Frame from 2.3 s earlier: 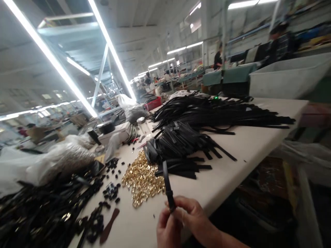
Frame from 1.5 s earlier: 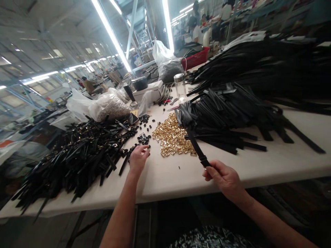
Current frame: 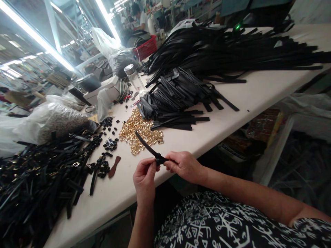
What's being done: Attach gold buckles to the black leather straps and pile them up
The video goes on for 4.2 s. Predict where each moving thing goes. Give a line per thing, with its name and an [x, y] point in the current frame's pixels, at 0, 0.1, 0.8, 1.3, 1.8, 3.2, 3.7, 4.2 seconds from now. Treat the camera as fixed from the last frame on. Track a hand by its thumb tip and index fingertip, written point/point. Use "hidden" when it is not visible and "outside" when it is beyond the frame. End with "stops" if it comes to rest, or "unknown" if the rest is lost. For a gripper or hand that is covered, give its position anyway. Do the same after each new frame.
black leather strap: [153, 151] [153, 153] [157, 156] [155, 154] [153, 159] [144, 169] hidden hidden
small black keeper loop: [157, 163] [160, 163] [162, 162] [165, 163] [165, 164] hidden hidden hidden
left hand: [155, 162]/[154, 161] [157, 164]/[157, 162] [161, 166]/[158, 163] [165, 166]/[164, 164] [155, 161]/[157, 157] [148, 175]/[159, 162] [8, 186]/[21, 184] [75, 171]/[73, 168]

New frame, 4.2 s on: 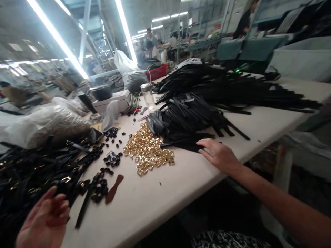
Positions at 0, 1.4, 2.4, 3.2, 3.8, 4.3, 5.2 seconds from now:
black leather strap: hidden [188, 197] [217, 188] [209, 205] [208, 188] [198, 191] [198, 174]
left hand: [74, 191]/[69, 187] [173, 196]/[170, 191] [204, 211]/[198, 209] [206, 208]/[202, 202] [195, 207]/[194, 204] [189, 191]/[189, 199] [117, 164]/[120, 163]
right hand: [201, 148]/[196, 144] [201, 193]/[203, 201] [245, 171]/[238, 148] [212, 206]/[214, 209] [209, 190]/[212, 192] [197, 194]/[192, 191] [194, 175]/[192, 177]

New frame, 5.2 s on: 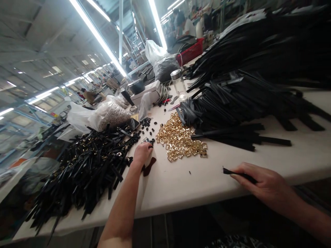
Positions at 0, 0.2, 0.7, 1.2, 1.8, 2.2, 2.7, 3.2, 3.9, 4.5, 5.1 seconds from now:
black leather strap: [239, 174] [240, 175] [233, 186] [226, 192] [227, 198] [222, 190] [223, 182] [224, 184] [224, 195] [226, 188] [219, 186]
gold buckle: hidden hidden hidden hidden hidden hidden [172, 158] [180, 167] [202, 179] [215, 181] [212, 182]
small black keeper loop: hidden hidden [205, 184] [217, 189] hidden hidden hidden hidden hidden hidden hidden
left hand: [151, 149]/[153, 148] [152, 147]/[154, 147] [207, 183]/[204, 179] [218, 188]/[212, 182] [233, 203]/[225, 198] [193, 178]/[191, 180] [173, 159]/[170, 160] [179, 162]/[177, 163] [196, 172]/[193, 172] [214, 184]/[211, 183] [208, 182]/[205, 181]
right hand: [233, 174]/[230, 175] [233, 174]/[231, 175] [228, 184]/[226, 186] [229, 192]/[225, 193] [227, 198]/[218, 186] [226, 192]/[231, 201] [227, 184]/[232, 194] [229, 187]/[230, 194] [229, 201]/[233, 208] [230, 193]/[231, 200] [232, 198]/[229, 204]

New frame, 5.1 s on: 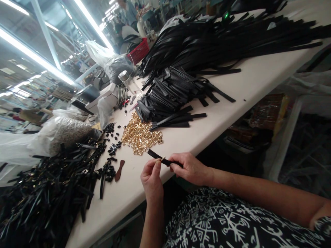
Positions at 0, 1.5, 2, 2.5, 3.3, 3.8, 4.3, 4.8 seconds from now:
black leather strap: [165, 161] [171, 170] [166, 169] [168, 172] [160, 143] [152, 141] [147, 173] [154, 143]
gold buckle: [162, 160] hidden [163, 170] [168, 167] [163, 155] hidden hidden hidden
small black keeper loop: hidden hidden hidden hidden [159, 138] [155, 144] stops
right hand: [173, 166]/[171, 171] [171, 173]/[174, 175] [171, 172]/[171, 173] [166, 162]/[170, 161] [159, 157]/[158, 157] [162, 156]/[164, 161] [158, 179]/[166, 188] [160, 151]/[167, 157]

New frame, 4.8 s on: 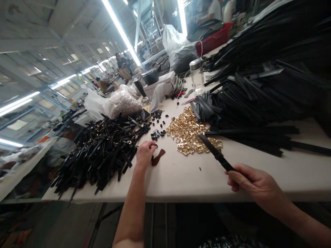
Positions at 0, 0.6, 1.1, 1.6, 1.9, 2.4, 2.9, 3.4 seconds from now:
black leather strap: [217, 154] [212, 156] [215, 162] [217, 169] [217, 169] [216, 165] [218, 179] [214, 180]
small black keeper loop: [219, 157] [214, 159] [218, 166] [218, 172] [217, 170] [217, 166] [220, 181] [226, 187]
small black keeper loop: [154, 146] [192, 166] [219, 180] [227, 184] [231, 188] [228, 180] [229, 187] [232, 190]
left hand: [155, 147]/[157, 146] [191, 164]/[194, 160] [222, 178]/[214, 174] [222, 186]/[220, 180] [228, 190]/[229, 187] [224, 183]/[217, 181] [217, 175]/[212, 176] [226, 187]/[216, 182]
right hand: [228, 169]/[228, 179] [225, 175]/[230, 187] [231, 187]/[230, 195] [229, 190]/[239, 201] [232, 196]/[234, 202] [235, 187]/[229, 190] [240, 193]/[243, 202] [243, 195]/[245, 204]

